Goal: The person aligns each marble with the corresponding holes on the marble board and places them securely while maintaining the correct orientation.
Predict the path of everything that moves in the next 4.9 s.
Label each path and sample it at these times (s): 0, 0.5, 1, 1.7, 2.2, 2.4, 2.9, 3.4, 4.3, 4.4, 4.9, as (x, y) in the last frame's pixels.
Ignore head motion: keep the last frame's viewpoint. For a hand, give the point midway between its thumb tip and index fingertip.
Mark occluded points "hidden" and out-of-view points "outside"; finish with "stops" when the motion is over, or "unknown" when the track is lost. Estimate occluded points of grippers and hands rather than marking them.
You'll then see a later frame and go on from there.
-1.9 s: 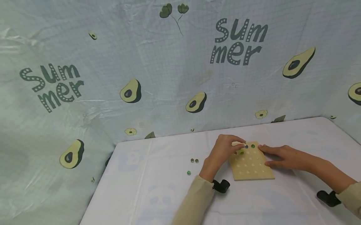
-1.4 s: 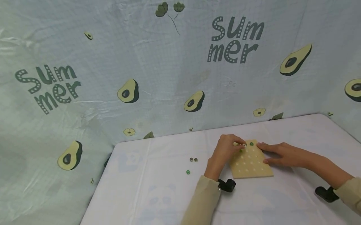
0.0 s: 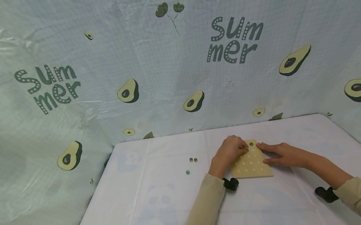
green glass marble: (188, 172) (188, 172) (188, 172) (188, 171) (188, 167) (188, 164) (193, 162) (200, 161) (222, 155) (225, 155) (239, 151)
left hand: (245, 149) (215, 151) (187, 169) (187, 171) (186, 167) (186, 165) (191, 163) (199, 162) (220, 156) (223, 156) (238, 152)

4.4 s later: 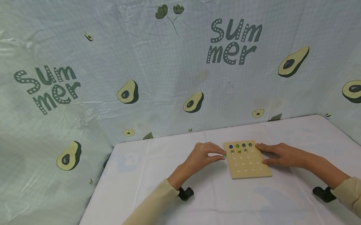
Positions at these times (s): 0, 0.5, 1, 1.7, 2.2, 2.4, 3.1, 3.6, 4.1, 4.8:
green glass marble: (225, 156) (239, 152) (248, 152) (252, 149) (253, 147) (253, 147) (252, 146) (253, 148) stops
left hand: (223, 157) (237, 153) (246, 152) (250, 149) (251, 147) (251, 146) (251, 146) (252, 148) (252, 150) (234, 146)

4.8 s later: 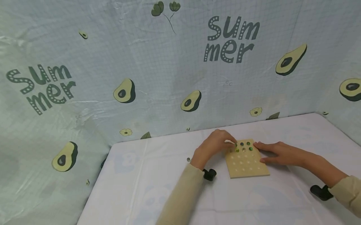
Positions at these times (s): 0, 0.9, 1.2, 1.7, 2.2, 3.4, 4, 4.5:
clear amber-tinted marble: (188, 159) (189, 160) (189, 160) (188, 160) (187, 159) (200, 156) (207, 155) (209, 155)
left hand: (232, 145) (188, 158) (189, 160) (187, 160) (185, 159) (198, 157) (206, 156) (207, 155)

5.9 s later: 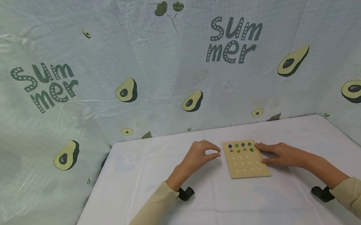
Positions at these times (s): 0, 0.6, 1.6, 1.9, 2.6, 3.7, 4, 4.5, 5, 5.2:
clear amber-tinted marble: (219, 153) (225, 151) (230, 153) (231, 153) (233, 156) stops
left hand: (218, 153) (223, 152) (229, 153) (229, 154) (231, 156) (201, 156) (192, 160) stops

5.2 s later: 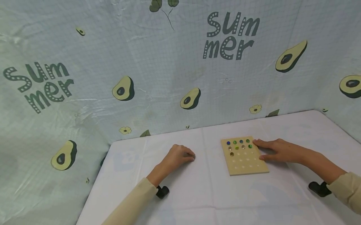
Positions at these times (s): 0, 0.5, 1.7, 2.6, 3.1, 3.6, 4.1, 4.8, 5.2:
clear amber-tinted marble: (194, 157) (195, 154) (203, 151) (215, 150) (220, 149) (226, 148) (229, 148) (232, 147) (234, 149)
left hand: (192, 157) (193, 155) (201, 153) (214, 151) (218, 151) (225, 148) (226, 149) (230, 148) (232, 150)

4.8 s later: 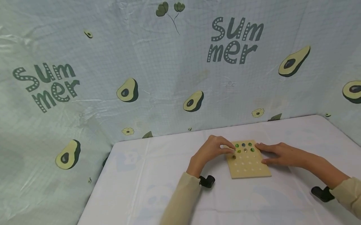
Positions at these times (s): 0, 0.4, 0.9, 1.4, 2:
clear amber-tinted marble: (235, 150) (237, 152) (240, 154) stops
left hand: (232, 151) (234, 153) (239, 155) stops

